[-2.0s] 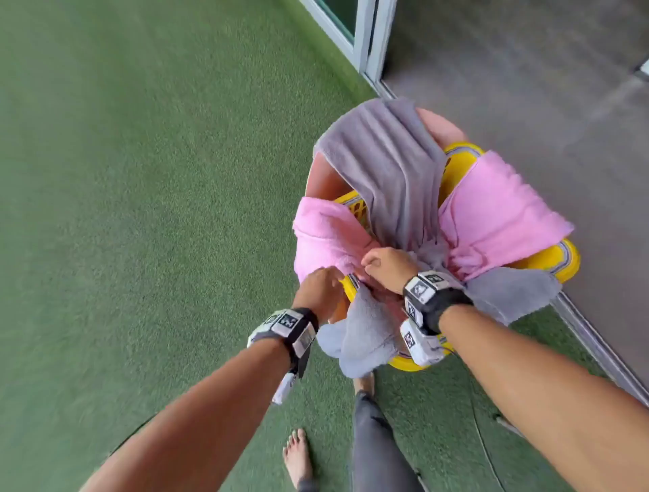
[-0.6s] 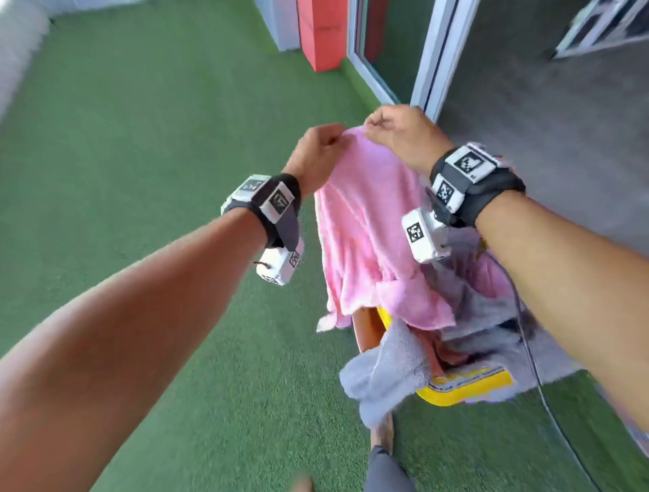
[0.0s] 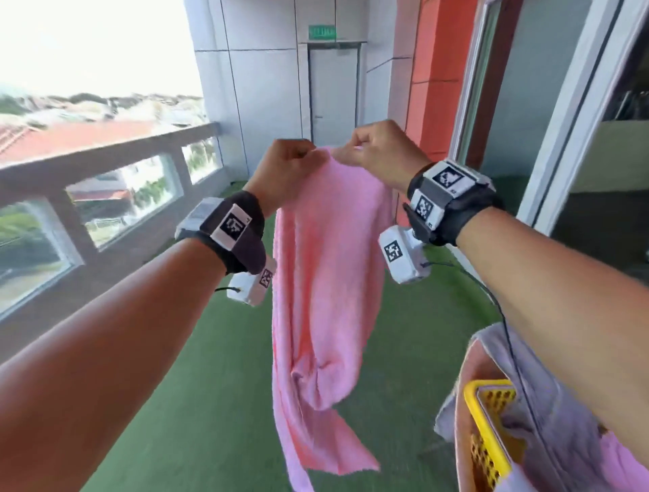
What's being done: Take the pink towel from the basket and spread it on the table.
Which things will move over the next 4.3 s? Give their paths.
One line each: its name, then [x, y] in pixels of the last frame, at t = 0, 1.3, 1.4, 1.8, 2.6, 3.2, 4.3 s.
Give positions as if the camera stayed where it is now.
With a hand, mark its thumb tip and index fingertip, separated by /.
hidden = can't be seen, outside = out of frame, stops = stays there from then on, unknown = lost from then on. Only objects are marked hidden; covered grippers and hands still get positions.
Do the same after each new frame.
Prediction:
pink towel: [327, 294] [345, 458] [343, 454] [348, 456] [336, 451] [345, 444] [337, 445]
left hand: [323, 154]/[315, 175] [336, 339]/[325, 357] [344, 349]/[335, 366] [354, 351]/[347, 371] [346, 342]/[323, 367] [358, 339]/[330, 363] [353, 333]/[331, 356]
right hand: [331, 153]/[348, 162] [344, 352]/[355, 367] [347, 348]/[371, 363] [353, 350]/[373, 369] [379, 320]/[374, 332] [364, 333]/[362, 346] [360, 330]/[368, 347]

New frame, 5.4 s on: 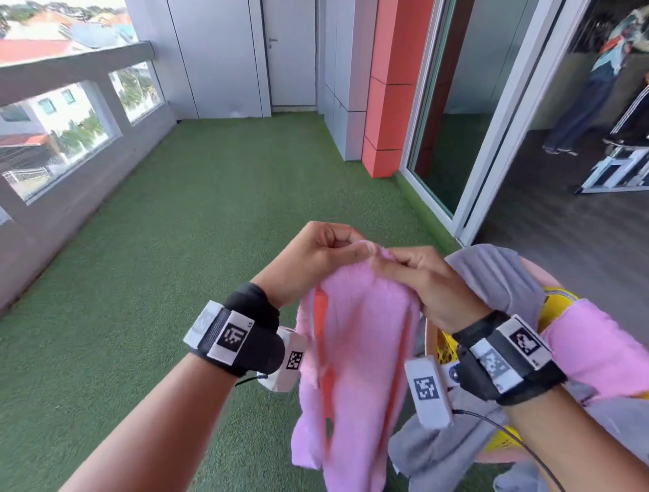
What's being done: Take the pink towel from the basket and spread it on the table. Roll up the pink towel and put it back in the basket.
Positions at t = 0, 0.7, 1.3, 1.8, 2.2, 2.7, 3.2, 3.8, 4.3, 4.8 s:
pink towel: [355, 365] [359, 342] [341, 353] [357, 362] [413, 411] outside outside outside outside hidden
left hand: [370, 250]/[364, 262] [356, 240]/[359, 245] [382, 235]/[357, 258] [395, 264]/[376, 289] [478, 328]/[446, 344] outside outside outside unknown
right hand: [366, 262]/[366, 276] [387, 224]/[390, 251] [387, 234]/[373, 234] [392, 278]/[397, 297] [477, 332]/[459, 339] outside outside outside unknown

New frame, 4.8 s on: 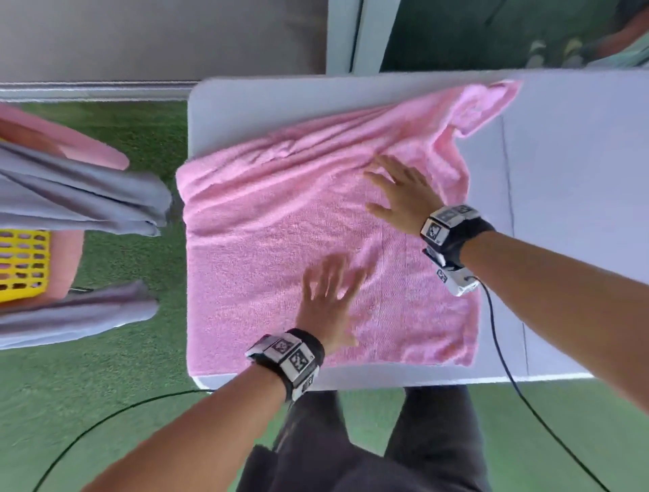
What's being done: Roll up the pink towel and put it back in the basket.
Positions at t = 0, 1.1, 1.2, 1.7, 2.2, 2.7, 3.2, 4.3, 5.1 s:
pink towel: [314, 243] [540, 237] [567, 241] [584, 253] [478, 234] [437, 229] [416, 222] stops
left hand: [361, 340]/[361, 267] outside outside [606, 326]/[595, 312] [542, 353]/[539, 341] [554, 375]/[561, 378] [422, 395]/[429, 386] unknown
right hand: [369, 207]/[367, 175] outside outside outside outside outside [595, 380]/[586, 378] unknown

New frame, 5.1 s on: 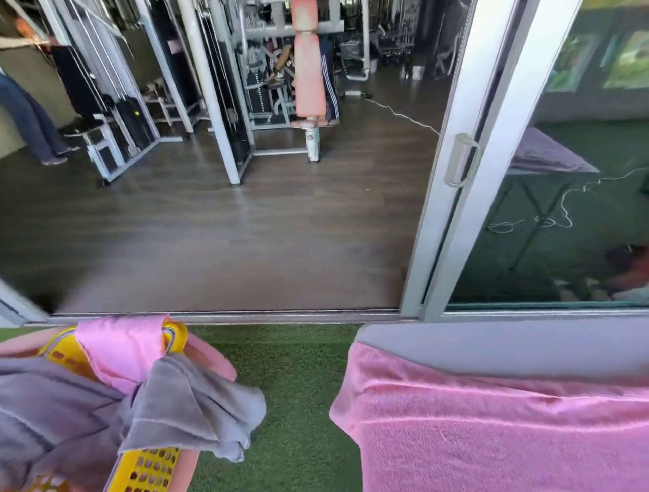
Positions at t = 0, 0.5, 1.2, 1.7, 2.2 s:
pink towel: [502, 431] [502, 431] [502, 431] outside outside

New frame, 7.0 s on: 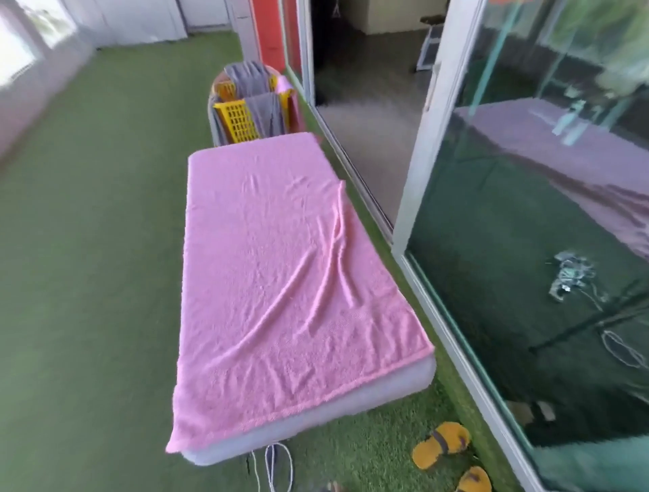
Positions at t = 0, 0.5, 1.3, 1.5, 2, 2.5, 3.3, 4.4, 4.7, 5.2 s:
pink towel: [279, 274] [279, 274] [279, 274] [283, 258] [282, 256] [287, 265] [287, 265] [285, 261] [287, 260] [284, 255]

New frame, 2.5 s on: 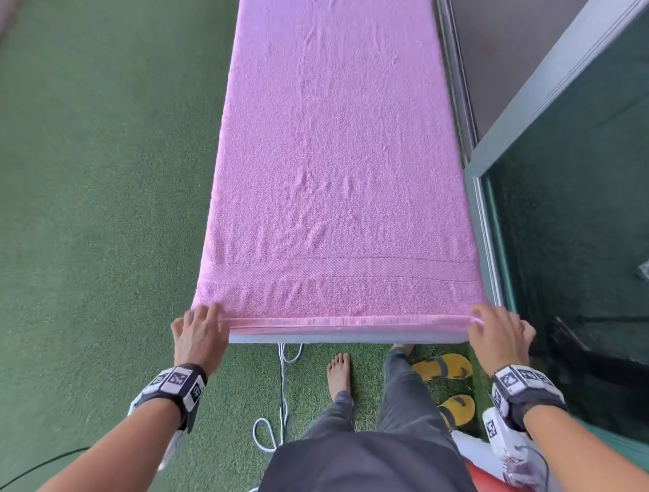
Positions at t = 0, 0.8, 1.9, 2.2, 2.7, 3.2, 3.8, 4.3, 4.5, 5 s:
pink towel: [340, 162] [339, 162] [339, 156] [341, 155] [339, 147] [340, 147] [339, 145] [337, 143] [337, 141] [337, 137]
left hand: [223, 321]/[222, 318] [218, 331]/[225, 324] [221, 309]/[221, 306] [228, 331]/[237, 314] [226, 302]/[228, 298] [227, 311]/[237, 302] [229, 307]/[235, 290] [236, 276]/[236, 283] [225, 280]/[232, 274] [225, 283]/[238, 276]
right hand: [477, 324]/[473, 321] [481, 325]/[469, 323] [473, 316]/[470, 315] [459, 329]/[452, 316] [465, 308]/[460, 306] [461, 316]/[452, 300] [452, 311]/[448, 293] [456, 285]/[450, 286] [459, 287]/[455, 286] [457, 294]/[443, 276]

